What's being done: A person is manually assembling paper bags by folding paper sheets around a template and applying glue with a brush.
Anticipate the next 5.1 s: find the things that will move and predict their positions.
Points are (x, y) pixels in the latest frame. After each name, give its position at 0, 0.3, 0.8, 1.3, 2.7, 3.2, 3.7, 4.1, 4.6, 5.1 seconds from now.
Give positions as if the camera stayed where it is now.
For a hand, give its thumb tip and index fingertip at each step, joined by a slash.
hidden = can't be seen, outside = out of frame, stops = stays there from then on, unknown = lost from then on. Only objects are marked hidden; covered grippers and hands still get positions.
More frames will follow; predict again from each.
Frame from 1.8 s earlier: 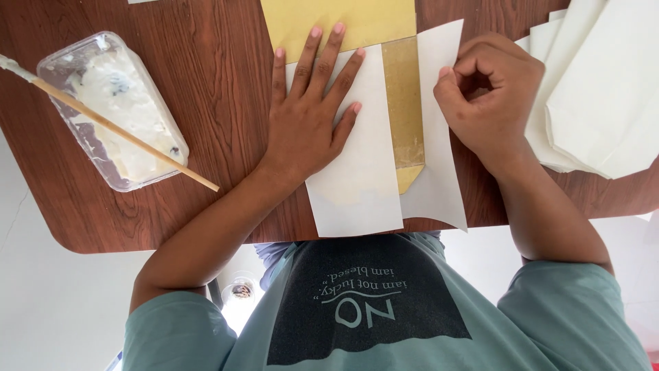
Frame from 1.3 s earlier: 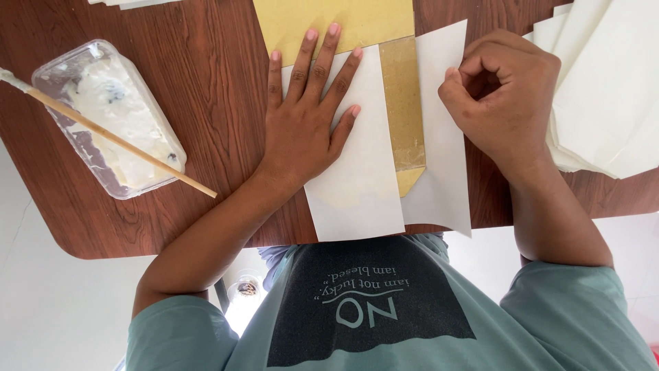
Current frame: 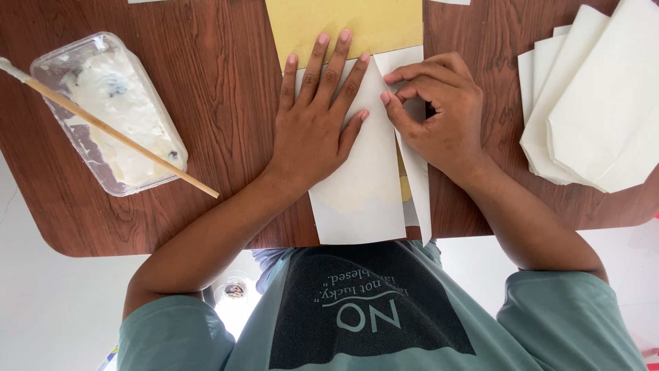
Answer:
left hand: (369, 106)/(367, 53) (368, 106)/(368, 56) (380, 133)/(367, 65) (381, 131)/(367, 63) (369, 109)/(373, 70) (390, 159)/(374, 69) (381, 193)/(370, 79) (382, 190)/(365, 77) (380, 193)/(382, 77) (381, 193)/(389, 83)
right hand: (383, 90)/(395, 103) (380, 90)/(395, 104) (407, 89)/(404, 34) (385, 109)/(398, 34) (381, 87)/(411, 18) (427, 127)/(442, 76) (438, 207)/(426, 203) (408, 212)/(419, 193) (409, 230)/(396, 192) (399, 263)/(391, 205)

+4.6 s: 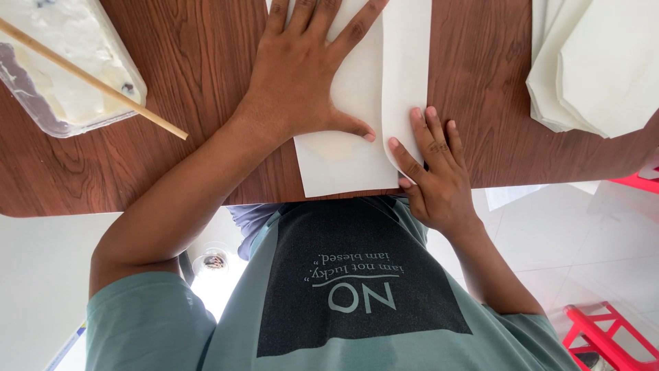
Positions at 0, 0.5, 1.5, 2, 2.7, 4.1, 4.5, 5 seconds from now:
left hand: (372, 144)/outside (373, 142)/(387, 4) (391, 134)/(381, 4) (393, 131)/(381, 10) (390, 91)/(372, 21) (317, 28)/(361, 16) (298, 30)/(355, 14) (331, 0)/outside
right hand: (403, 181)/(391, 140) (393, 217)/(384, 155) (390, 131)/(399, 20) (383, 176)/(381, 72) (418, 58)/(409, 10) (327, 199)/(315, 128) (438, 70)/(403, 15) (412, 52)/(386, 5)

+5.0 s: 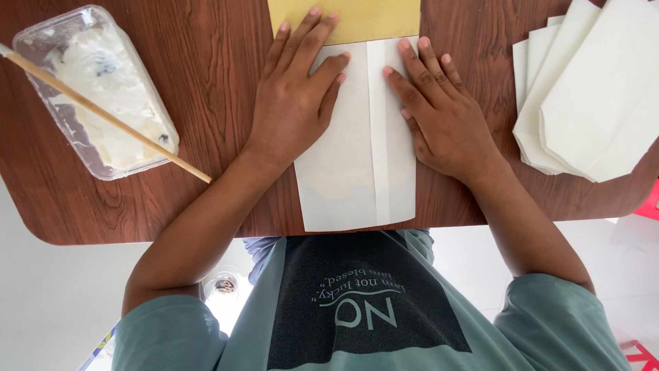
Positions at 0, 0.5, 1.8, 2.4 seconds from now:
left hand: (340, 66)/(345, 62) (352, 76)/(354, 55) (348, 82)/(356, 34) (344, 84)/(356, 45)
right hand: (411, 105)/(387, 68) (412, 108)/(376, 80) (362, 234)/(356, 189) (354, 186)/(359, 162)

